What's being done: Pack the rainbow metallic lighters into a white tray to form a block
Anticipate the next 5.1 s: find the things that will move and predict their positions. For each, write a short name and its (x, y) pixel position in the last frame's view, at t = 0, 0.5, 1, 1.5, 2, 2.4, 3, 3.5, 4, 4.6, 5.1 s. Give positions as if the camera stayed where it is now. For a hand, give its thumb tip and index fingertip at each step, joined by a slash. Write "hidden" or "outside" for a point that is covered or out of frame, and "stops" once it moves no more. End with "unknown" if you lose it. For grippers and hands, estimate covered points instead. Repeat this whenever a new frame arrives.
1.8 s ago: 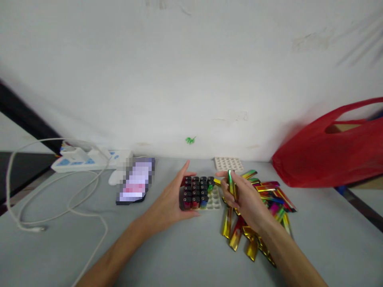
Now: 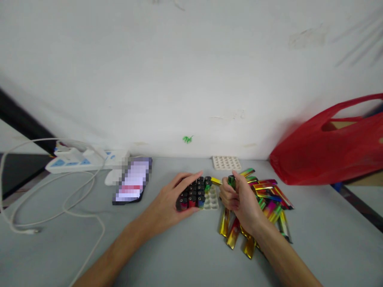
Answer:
green-gold metallic lighter: (232, 182) (231, 182) (232, 182) (231, 183) (231, 183) (232, 182) (225, 182) (210, 196) (209, 193) (209, 188) (209, 188)
left hand: (197, 206)/(203, 174) (198, 211)/(206, 180) (198, 206)/(210, 185) (197, 210)/(212, 186) (195, 210)/(211, 186) (195, 208)/(208, 186) (195, 207)/(208, 186) (195, 207)/(208, 186) (195, 207)/(210, 186) (198, 215)/(206, 182) (218, 220)/(210, 155)
right hand: (228, 170)/(233, 193) (227, 171)/(232, 193) (227, 171)/(232, 193) (229, 170)/(233, 194) (227, 174)/(234, 195) (228, 171)/(233, 193) (221, 177)/(216, 174) (208, 196)/(206, 191) (212, 190)/(209, 188) (230, 183)/(238, 184) (223, 191)/(235, 187)

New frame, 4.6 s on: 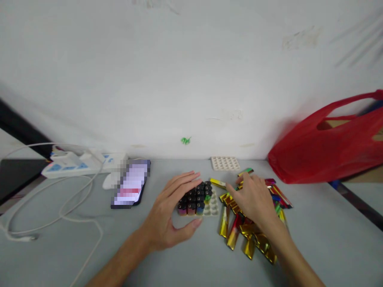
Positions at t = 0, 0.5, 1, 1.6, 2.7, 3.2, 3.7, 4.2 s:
green-gold metallic lighter: (231, 196) (233, 196) (232, 196) (227, 171) (226, 180) (229, 184) stops
left hand: (197, 217)/(204, 184) (216, 222)/(206, 158) (229, 228)/(225, 159) (206, 210)/(191, 168) (201, 213)/(210, 189) (199, 213)/(210, 189) (199, 213)/(209, 188) (199, 211)/(207, 186)
right hand: (229, 184)/(237, 185) (223, 192)/(234, 188) (224, 195)/(236, 190) (233, 171)/(226, 175) (225, 169)/(220, 180) (226, 171)/(230, 195) (224, 176)/(229, 196) (224, 173)/(228, 196)

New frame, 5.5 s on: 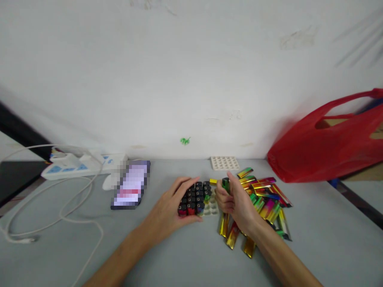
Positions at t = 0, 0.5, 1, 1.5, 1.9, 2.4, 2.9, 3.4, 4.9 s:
green-gold metallic lighter: (226, 184) (217, 192) (210, 200) (209, 202) (208, 197) stops
green-gold metallic lighter: (245, 172) (245, 172) (245, 172) (245, 172) (245, 172) (243, 174) (234, 172) (230, 172) (226, 182)
right hand: (223, 172)/(225, 196) (214, 189)/(210, 187) (207, 206)/(204, 199) (206, 206)/(206, 200) (228, 174)/(225, 172) (241, 174)/(242, 167) (230, 173)/(235, 161) (227, 171)/(230, 177) (225, 172)/(230, 192)

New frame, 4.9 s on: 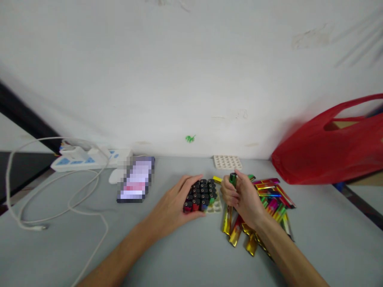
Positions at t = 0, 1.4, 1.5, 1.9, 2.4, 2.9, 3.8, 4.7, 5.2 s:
green-gold metallic lighter: (233, 179) (232, 181) (229, 179) (231, 199) (214, 206) (213, 202) stops
yellow-gold metallic lighter: (218, 179) (218, 179) (218, 179) (218, 179) (218, 179) (218, 179) (221, 181) (232, 177) (230, 179)
left hand: (202, 213)/(205, 177) (203, 210)/(214, 188) (203, 209)/(215, 188) (202, 210)/(214, 188) (205, 210)/(214, 189) (205, 210)/(214, 189) (204, 211)/(211, 187) (202, 213)/(209, 183) (203, 218)/(196, 170)
right hand: (230, 170)/(234, 191) (229, 170)/(229, 189) (229, 168)/(223, 179) (229, 199)/(223, 194) (214, 211)/(212, 203) (213, 207)/(208, 192) (223, 183)/(226, 183) (225, 170)/(227, 176) (224, 175)/(221, 177)

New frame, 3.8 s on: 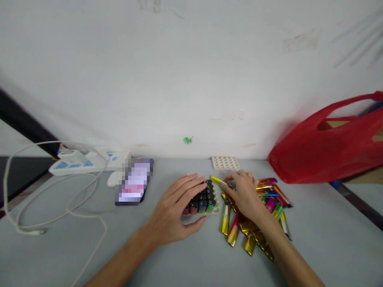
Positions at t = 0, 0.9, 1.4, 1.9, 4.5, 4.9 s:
yellow-gold metallic lighter: (219, 182) (228, 178) (226, 179) (229, 180) (234, 178) (234, 179)
left hand: (202, 212)/(209, 188) (200, 214)/(207, 183) (202, 219)/(194, 171) (199, 218)/(191, 170) unknown
right hand: (222, 184)/(224, 183) (223, 171)/(225, 177) (221, 176)/(219, 178) (225, 172)/(221, 176) (235, 167)/(233, 189) (231, 170)/(236, 191)

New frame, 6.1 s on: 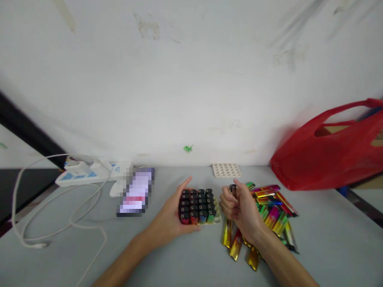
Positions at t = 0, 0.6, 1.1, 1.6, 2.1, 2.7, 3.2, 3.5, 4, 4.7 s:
yellow-gold metallic lighter: (233, 190) (233, 190) (232, 191) (233, 190) (230, 191) (216, 188) (217, 193) stops
right hand: (229, 179)/(236, 202) (229, 179)/(236, 201) (226, 182)/(233, 202) (228, 179)/(234, 201) (227, 178)/(226, 198) (216, 189)/(210, 183) (219, 193)/(215, 190) (219, 192)/(214, 187) (218, 194)/(209, 190) (224, 201)/(226, 200)

